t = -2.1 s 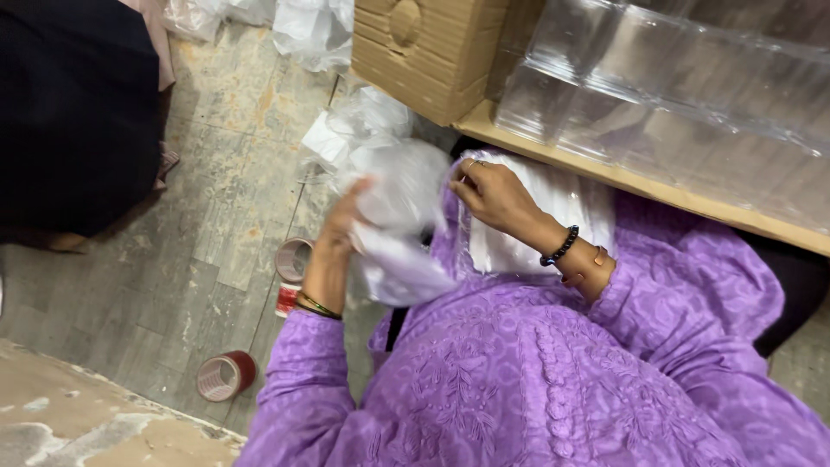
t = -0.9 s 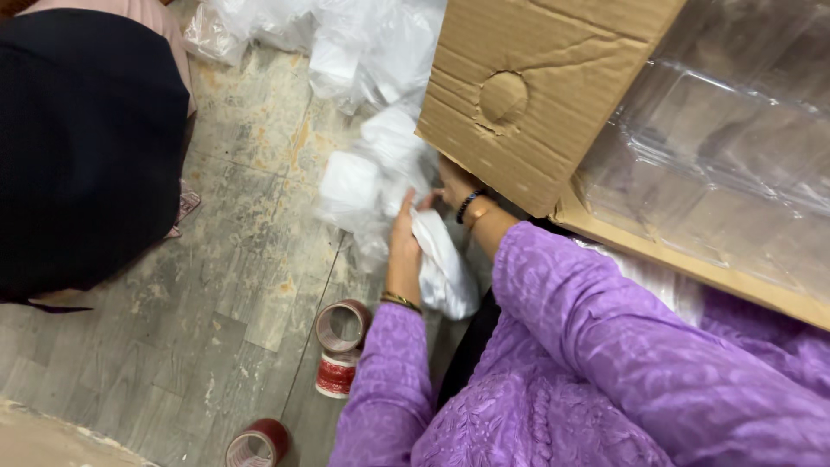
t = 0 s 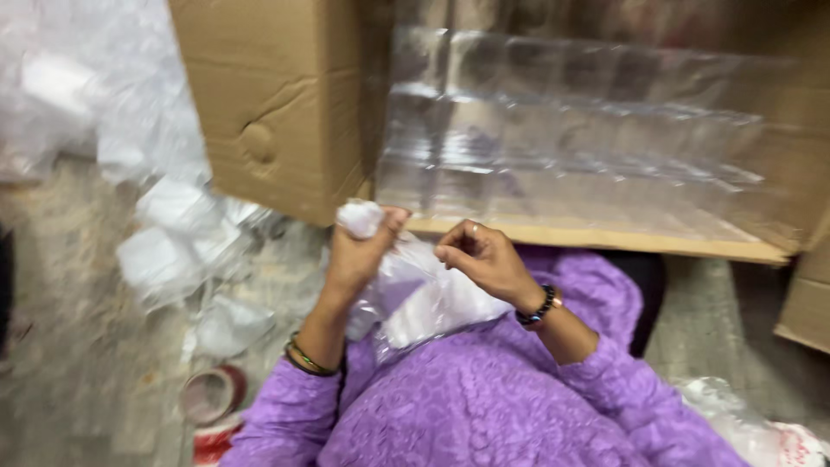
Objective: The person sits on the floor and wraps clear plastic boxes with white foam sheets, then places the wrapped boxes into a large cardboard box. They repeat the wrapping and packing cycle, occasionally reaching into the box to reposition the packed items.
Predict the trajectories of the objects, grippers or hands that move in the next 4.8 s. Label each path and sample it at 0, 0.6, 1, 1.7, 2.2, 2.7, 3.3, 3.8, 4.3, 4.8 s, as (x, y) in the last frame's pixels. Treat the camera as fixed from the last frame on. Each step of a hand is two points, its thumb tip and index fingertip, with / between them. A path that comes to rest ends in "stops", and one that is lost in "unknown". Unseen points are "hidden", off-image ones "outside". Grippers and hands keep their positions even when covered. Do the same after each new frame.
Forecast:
crumpled thin plastic bag: (389, 266) (365, 26) (360, 35) (370, 49) (374, 40) (366, 48) (368, 50) (370, 51) stops
left hand: (399, 215)/(401, 216) outside outside outside outside outside outside outside outside outside
right hand: (443, 252)/(443, 248) outside outside outside outside outside outside outside (658, 9)/outside outside

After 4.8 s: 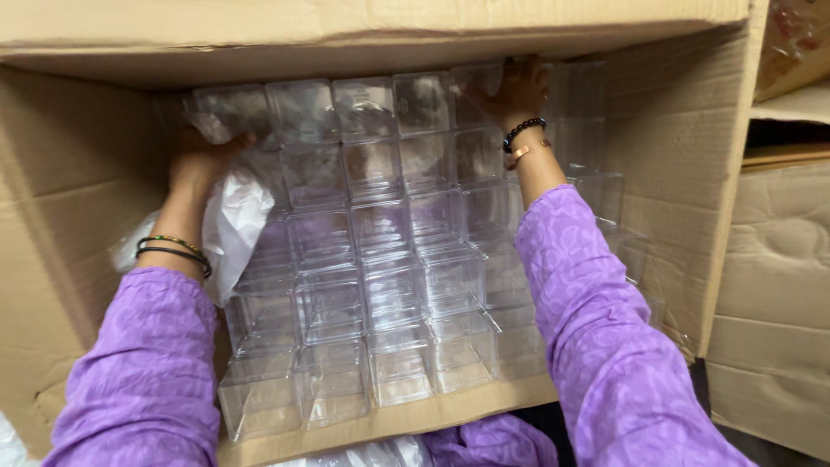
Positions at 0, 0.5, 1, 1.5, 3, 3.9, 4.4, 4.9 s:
crumpled thin plastic bag: (233, 221) (241, 214) (237, 217) (221, 209) (224, 455) outside outside outside
row of clear plastic boxes: (367, 108) (366, 105) (368, 108) (364, 111) (404, 371) (406, 379) stops
left hand: (264, 130)/(210, 135) (271, 125)/(218, 128) (259, 126)/(204, 127) (232, 133)/(202, 138) (253, 386)/(213, 406) (287, 451)/(282, 466) unknown
right hand: (455, 81)/(511, 34) (463, 88)/(485, 58) (469, 83)/(487, 62) (491, 95)/(506, 83) (561, 300)/(588, 265) (533, 194)/(581, 156) (498, 125)/(554, 67) (582, 209)/(658, 145)

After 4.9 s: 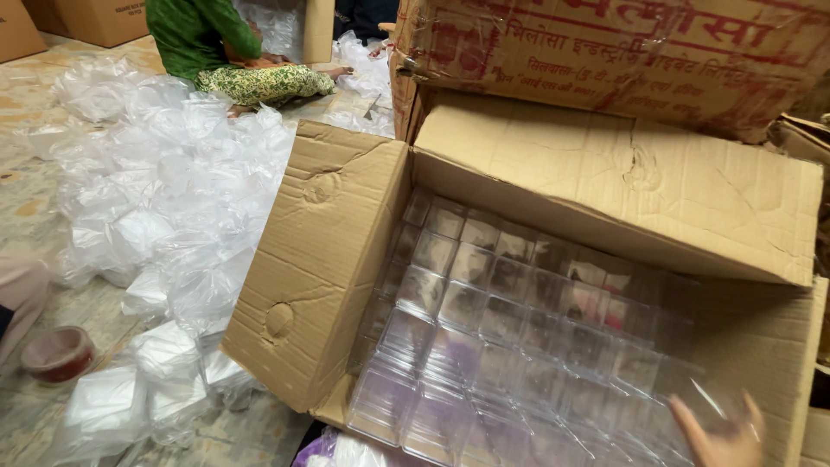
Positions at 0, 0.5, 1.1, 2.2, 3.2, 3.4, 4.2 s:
clear plastic box: (704, 405) (467, 465) outside outside outside outside outside
left hand: outside/(314, 453) outside/(469, 418) outside/(362, 433) outside outside outside/(379, 457) outside/(403, 462)
right hand: (667, 391)/(743, 368) outside/(490, 432) outside/(470, 463) outside outside outside outside

